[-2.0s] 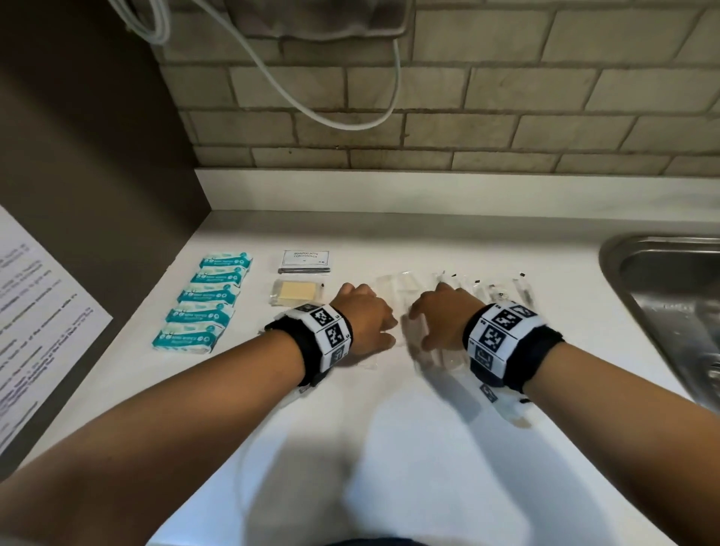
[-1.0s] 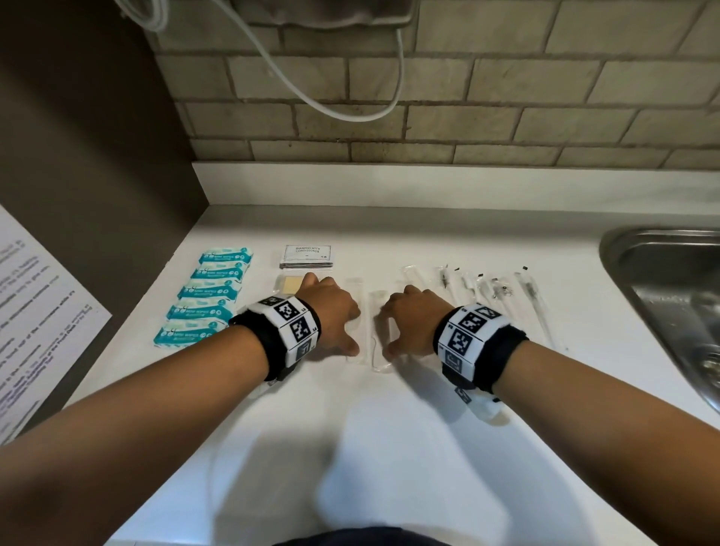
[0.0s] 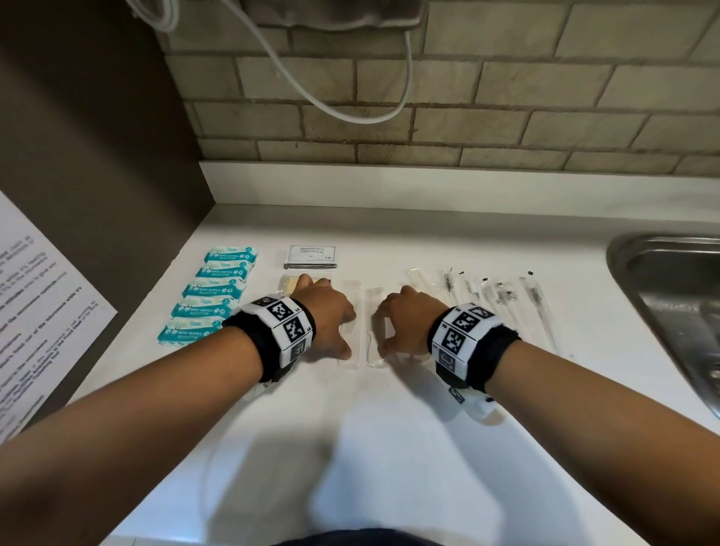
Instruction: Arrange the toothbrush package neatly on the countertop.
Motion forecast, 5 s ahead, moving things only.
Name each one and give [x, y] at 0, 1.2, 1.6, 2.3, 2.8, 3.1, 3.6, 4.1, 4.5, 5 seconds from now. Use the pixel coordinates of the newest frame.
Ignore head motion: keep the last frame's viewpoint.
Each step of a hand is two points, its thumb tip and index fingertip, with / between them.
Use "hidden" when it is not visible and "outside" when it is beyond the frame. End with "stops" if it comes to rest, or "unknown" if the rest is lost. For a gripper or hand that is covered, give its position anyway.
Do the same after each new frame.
clear-wrapped white comb packet: [350, 323] hidden hidden hidden hidden hidden [381, 313] stops
clear-wrapped white comb packet: [377, 325] [398, 326] [398, 328] [401, 328] [407, 317] stops
clear-wrapped white comb packet: [423, 297] [445, 328] [442, 332] [441, 330] [456, 328] [453, 328] [456, 329] hidden hidden hidden
clear-wrapped toothbrush: [453, 288] [453, 288] [453, 288] [453, 288] [453, 288] [453, 288] [453, 288] [454, 325] [451, 324] [476, 322]
clear-wrapped toothbrush: [469, 292] [469, 292] [469, 292] [469, 292] [469, 292] [469, 292] [469, 292] [476, 325] [471, 323] [491, 329]
clear-wrapped toothbrush: [493, 297] [493, 297] [493, 297] [493, 297] [493, 297] [493, 297] [493, 297] [501, 328] [519, 331] [520, 325]
clear-wrapped toothbrush: [513, 302] [513, 302] [513, 302] [513, 302] [513, 302] [513, 302] [513, 302] [513, 302] [558, 330] [573, 323]
left hand: [351, 353]/[328, 330] [410, 357]/[392, 330] [409, 356]/[395, 329] [409, 356]/[394, 331] [438, 351]/[414, 327] [438, 351]/[418, 320] [443, 345]/[419, 322] [483, 327]/[486, 316] [486, 331]/[489, 320] [513, 327]/[501, 319]
right hand: [378, 353]/[380, 342] [430, 350]/[431, 322] [433, 358]/[432, 344] [433, 358]/[431, 339] [460, 359]/[452, 334] [458, 362]/[450, 337] [458, 360]/[452, 344] [491, 336]/[476, 308] [520, 337]/[504, 315] [523, 333]/[525, 318]

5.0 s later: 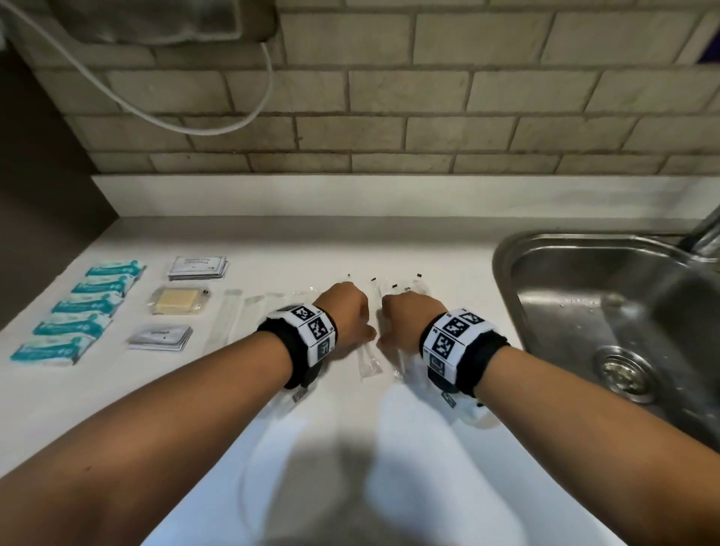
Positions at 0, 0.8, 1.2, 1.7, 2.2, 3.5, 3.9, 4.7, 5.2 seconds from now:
clear-wrapped toothbrush: [341, 326] [347, 312] stops
clear-wrapped toothbrush: [366, 332] [351, 328] [350, 335] [348, 337] [339, 331] [344, 332] [380, 335] stops
clear-wrapped toothbrush: [388, 328] [383, 318] [375, 318] [372, 331] [372, 325] [372, 331] [411, 338] [404, 337] [404, 337]
clear-wrapped toothbrush: [409, 324] hidden hidden [381, 327] [385, 321] [403, 330] [433, 328] [435, 302] [418, 284]
clear-wrapped toothbrush: [431, 315] [431, 315] [431, 315] [431, 315] [431, 315] [433, 318] [442, 325] [449, 338] [448, 325]
left hand: [373, 330]/[365, 322] [339, 315]/[361, 308] [349, 324]/[360, 322] [357, 360]/[338, 334] [351, 354]/[336, 328] [369, 331]/[364, 301] [420, 348]/[404, 325] [417, 284]/[410, 264] [416, 257]/[398, 221]
right hand: [382, 336]/[388, 321] [375, 320]/[388, 307] [380, 319]/[388, 305] [379, 344]/[376, 326] [381, 333]/[375, 329] [392, 318]/[396, 313] [429, 340]/[434, 336] [433, 313]/[441, 313] [443, 318]/[453, 305]

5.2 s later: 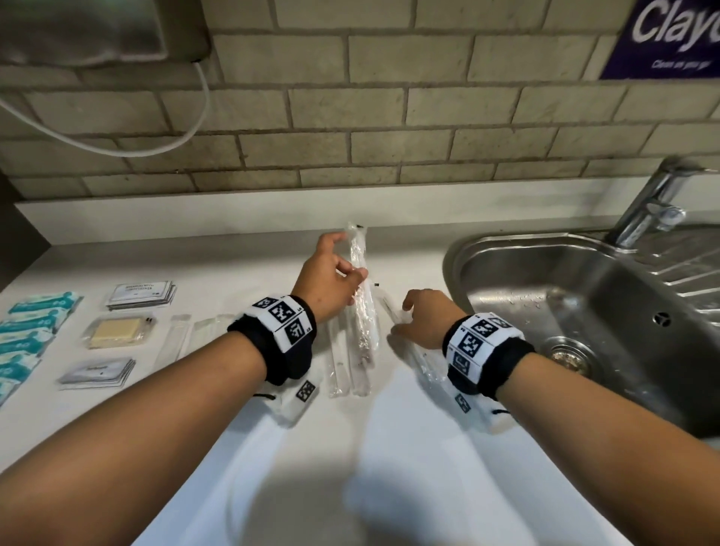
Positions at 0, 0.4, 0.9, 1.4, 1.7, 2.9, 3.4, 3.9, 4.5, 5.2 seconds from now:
clear-wrapped toothbrush: [338, 349] [338, 349] [338, 349] [338, 349] [332, 346] [328, 346] [324, 336] stops
clear-wrapped toothbrush: [358, 349] [358, 349] [358, 349] [358, 349] [357, 347] [353, 346] [352, 334] stops
clear-wrapped toothbrush: [361, 295] [356, 285] [381, 347] [379, 346] [378, 346] [382, 344] [377, 332] stops
clear-wrapped toothbrush: [404, 331] [426, 327] [406, 333] [403, 338] [405, 341] [406, 336] [405, 327] stops
left hand: [363, 268]/[344, 234] [358, 263]/[339, 229] [379, 324]/[372, 294] [386, 324]/[380, 304] [385, 365]/[374, 327] [366, 373]/[357, 332] [367, 370]/[362, 329] [369, 371]/[362, 329] [367, 361]/[360, 317] [254, 364]/[253, 333]
right hand: [395, 326]/[404, 311] [428, 336]/[429, 317] [402, 330]/[415, 330] [404, 336]/[401, 316] [405, 339]/[401, 316] [370, 363]/[374, 340] [372, 361]/[376, 346] [371, 361]/[375, 343] [366, 355]/[371, 333] [261, 375]/[276, 357]

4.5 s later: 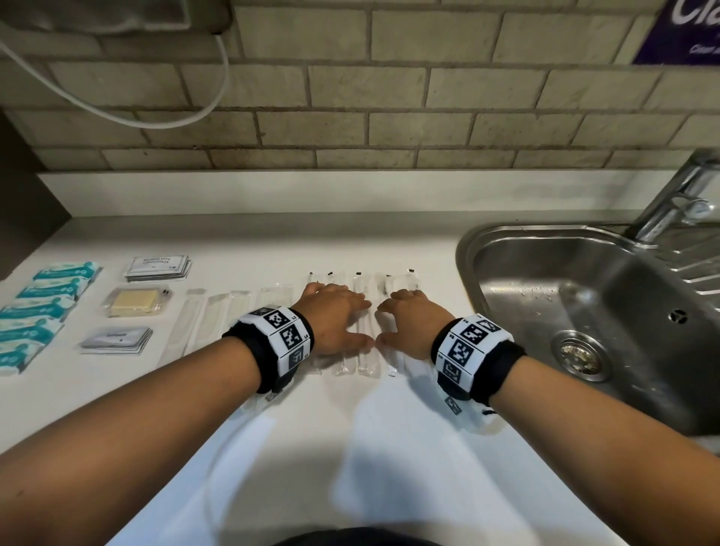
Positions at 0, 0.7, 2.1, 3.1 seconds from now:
left hand: [377, 341]/[372, 299] [267, 339]/[266, 309] [228, 332]/[230, 299] [231, 346]/[235, 314]
right hand: [377, 336]/[381, 315] [273, 349]/[288, 333] [256, 347]/[262, 331] [243, 356]/[258, 329]

